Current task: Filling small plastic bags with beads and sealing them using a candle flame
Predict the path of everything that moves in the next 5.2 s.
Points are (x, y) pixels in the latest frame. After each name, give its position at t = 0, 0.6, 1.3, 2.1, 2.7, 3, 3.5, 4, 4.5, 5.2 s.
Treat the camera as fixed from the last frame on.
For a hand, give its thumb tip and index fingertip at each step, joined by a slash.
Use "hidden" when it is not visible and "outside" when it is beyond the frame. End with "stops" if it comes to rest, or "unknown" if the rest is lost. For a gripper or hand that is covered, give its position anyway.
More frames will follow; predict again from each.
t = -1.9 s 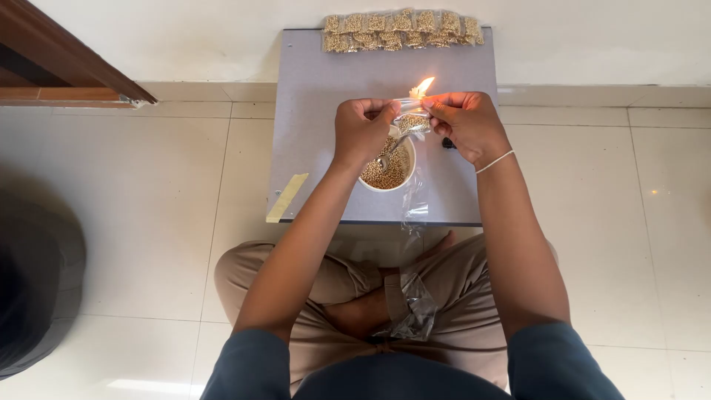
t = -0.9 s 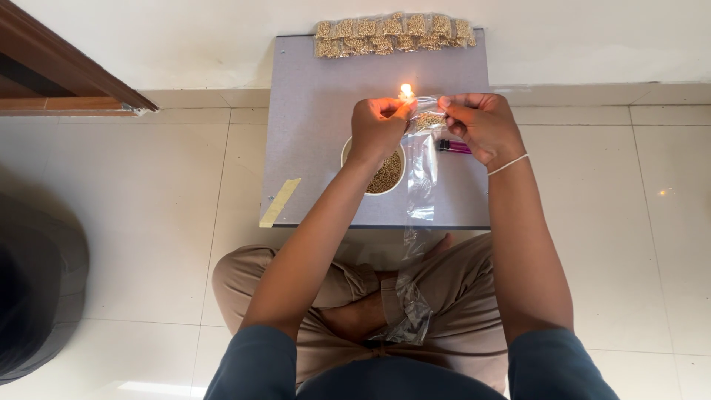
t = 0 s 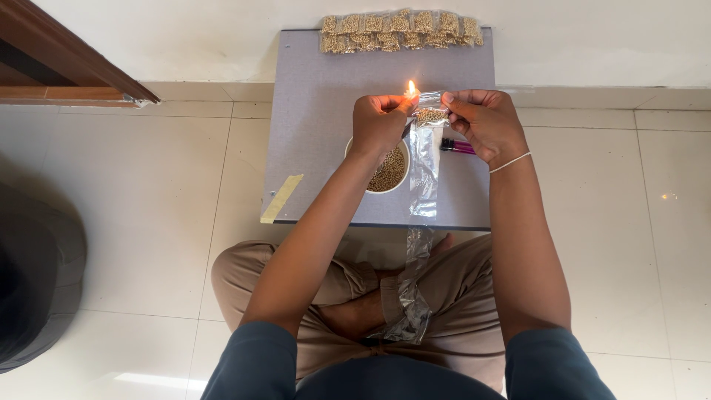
long clear plastic bag: (428, 122) (419, 123) (407, 124) (409, 121) (423, 123) (412, 123) (404, 121) (421, 122) (426, 120) (435, 153)
left hand: (414, 101)/(413, 104) (404, 102)/(403, 101) (393, 104)/(393, 105) (394, 102)/(394, 103) (411, 103)/(410, 103) (396, 105)/(396, 105) (389, 103)/(390, 104) (408, 103)/(409, 101) (416, 100)/(415, 104) (419, 141)/(422, 134)
right hand: (445, 98)/(443, 99) (433, 99)/(432, 100) (421, 103)/(420, 106) (424, 101)/(422, 103) (438, 99)/(437, 102) (429, 102)/(428, 102) (421, 104)/(421, 101) (439, 106)/(440, 100) (446, 104)/(447, 98) (457, 137)/(458, 128)

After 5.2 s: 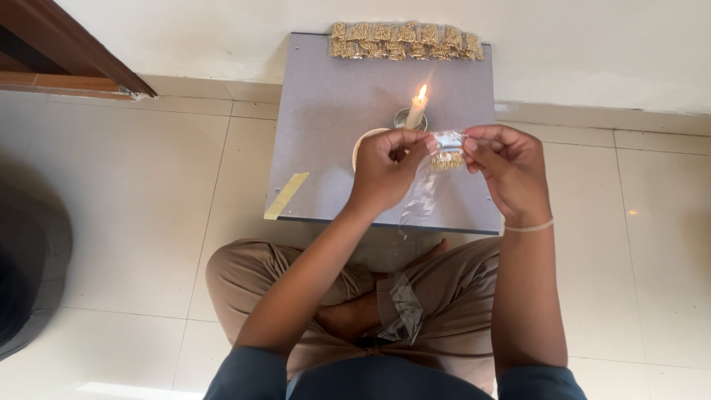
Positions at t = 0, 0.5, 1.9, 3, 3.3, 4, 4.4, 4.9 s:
long clear plastic bag: (446, 156) (447, 203) (429, 130) (435, 202) (426, 267) outside (381, 381) (367, 322)
left hand: (433, 143)/(435, 137) (432, 200)/(428, 181) (418, 116)/(413, 116) (428, 222)/(412, 198) (421, 273)/(415, 267) (403, 379)/(432, 352) (388, 345)/(418, 311) (362, 328)/(405, 255)
right hand: (466, 142)/(466, 134) (466, 189)/(470, 180) (446, 115)/(443, 115) (453, 192)/(457, 180) (445, 258)/(458, 220) (413, 367)/(414, 346) (391, 386)/(387, 374) (376, 353)/(372, 353)

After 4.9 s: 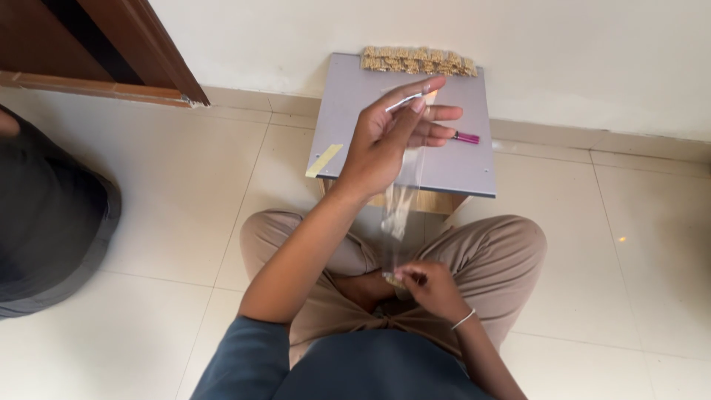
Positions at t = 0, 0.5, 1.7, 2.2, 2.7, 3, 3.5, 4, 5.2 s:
long clear plastic bag: (401, 200) (444, 195) (450, 216) (414, 235) (381, 214) (376, 201) (384, 193) (383, 201) (390, 175)
metal spoon: (416, 124) (416, 124) (416, 124) (416, 124) (413, 128) (425, 114) (427, 126) (439, 114) (443, 96)
left hand: (420, 102)/(442, 78) (457, 197)/(472, 204) (454, 213)/(453, 203) (433, 181)/(437, 172) (390, 174)/(390, 169) (380, 174)/(381, 170) (384, 165)/(392, 163) (395, 152)/(397, 148) (411, 139)/(409, 138)
right hand: (398, 275)/(394, 276) (449, 231)/(434, 203) (426, 240)/(428, 235) (411, 228)/(411, 218) (423, 111)/(427, 118) (434, 105)/(436, 106) (440, 119)/(438, 123) (451, 105)/(451, 113) (454, 83)/(456, 90)

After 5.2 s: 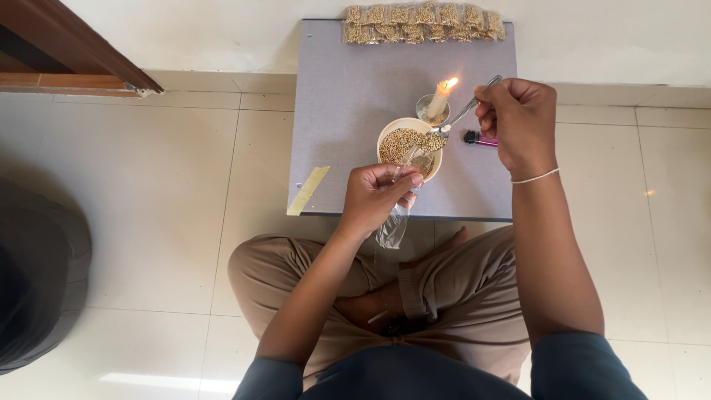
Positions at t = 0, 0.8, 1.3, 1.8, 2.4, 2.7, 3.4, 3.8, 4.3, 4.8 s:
long clear plastic bag: (393, 226) (401, 218) (396, 285) (374, 336) (427, 289) (475, 378) (477, 341) (475, 345) (416, 361) (417, 377)
metal spoon: (462, 111) (443, 142) (460, 261) (479, 148) hidden hidden (431, 170) stops
left hand: (419, 177)/(415, 170) (409, 155)/(426, 146) (410, 200)/(438, 191) (394, 215)/(418, 192) (470, 184)/(521, 159) (565, 340)/(615, 271) (463, 363)/(472, 346) (463, 374)/(468, 363) outside/(473, 384) (459, 398)/(463, 361)
right hand: (479, 91)/(483, 106) (460, 122)/(473, 133) (479, 220)/(487, 214) (515, 128)/(513, 141) (416, 271)/(430, 280) (514, 297)/(522, 297) (497, 287)/(500, 320) (499, 284)/(508, 282) (526, 257)/(531, 264) outside/(428, 367)

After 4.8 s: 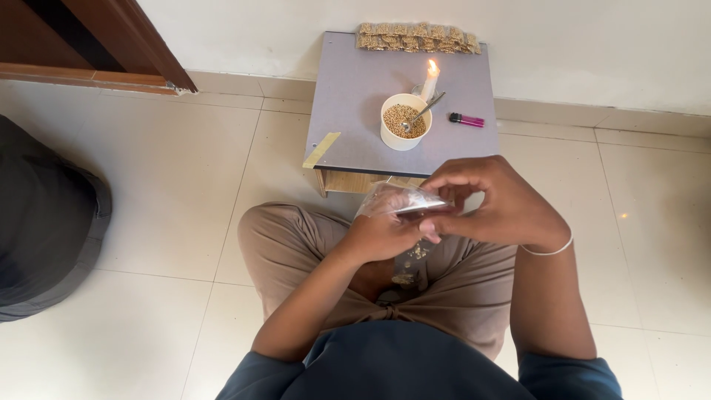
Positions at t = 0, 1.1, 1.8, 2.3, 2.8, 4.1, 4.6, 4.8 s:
long clear plastic bag: (411, 217) (456, 190) (478, 192) (480, 192) (493, 171) (532, 155) (543, 152) (538, 153)
left hand: (442, 226)/(446, 218) (448, 247)/(450, 227) (457, 236)/(468, 227) (468, 251)/(467, 241) (446, 240)/(467, 236) (450, 257)/(464, 252) (464, 263)/(475, 257) (459, 265)/(480, 260)
right hand: (425, 228)/(419, 200) (480, 123)/(507, 124) (522, 92)/(557, 104) (536, 87)/(573, 111) (573, 56)/(585, 94) (668, 59)/(692, 79) (627, 149)/(661, 157) (623, 157)/(663, 161)

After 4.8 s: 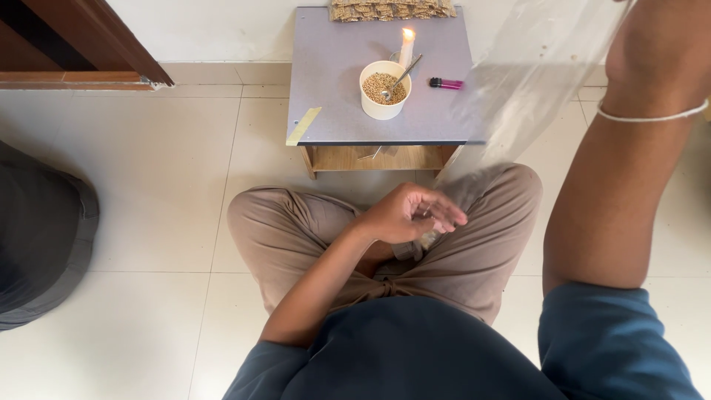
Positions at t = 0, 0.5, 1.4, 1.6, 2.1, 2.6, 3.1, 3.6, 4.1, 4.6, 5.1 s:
long clear plastic bag: (517, 111) (529, 122) (476, 178) (474, 193) (450, 198) (435, 187) (427, 175) (431, 178) (425, 162) (414, 143) (410, 130)
left hand: (443, 224)/(463, 217) (448, 231)/(463, 226) (482, 203)/(501, 172) (483, 214)/(498, 178) (464, 206)/(468, 182) (433, 196)/(433, 188) (421, 180)/(414, 151) (419, 176)/(425, 158) (422, 163)/(425, 149) (406, 142)/(414, 129) (402, 122)/(407, 114)
right hand: (599, 105)/(637, 105) (559, 5)/outside (518, 169)/(528, 201) (460, 256)/(461, 225) (449, 228)/(454, 216) (443, 199)/(447, 192) (436, 183)/(449, 170) (438, 178)/(448, 157) (433, 169)/(433, 153) (421, 146)/(418, 130) (419, 130)/(415, 121)

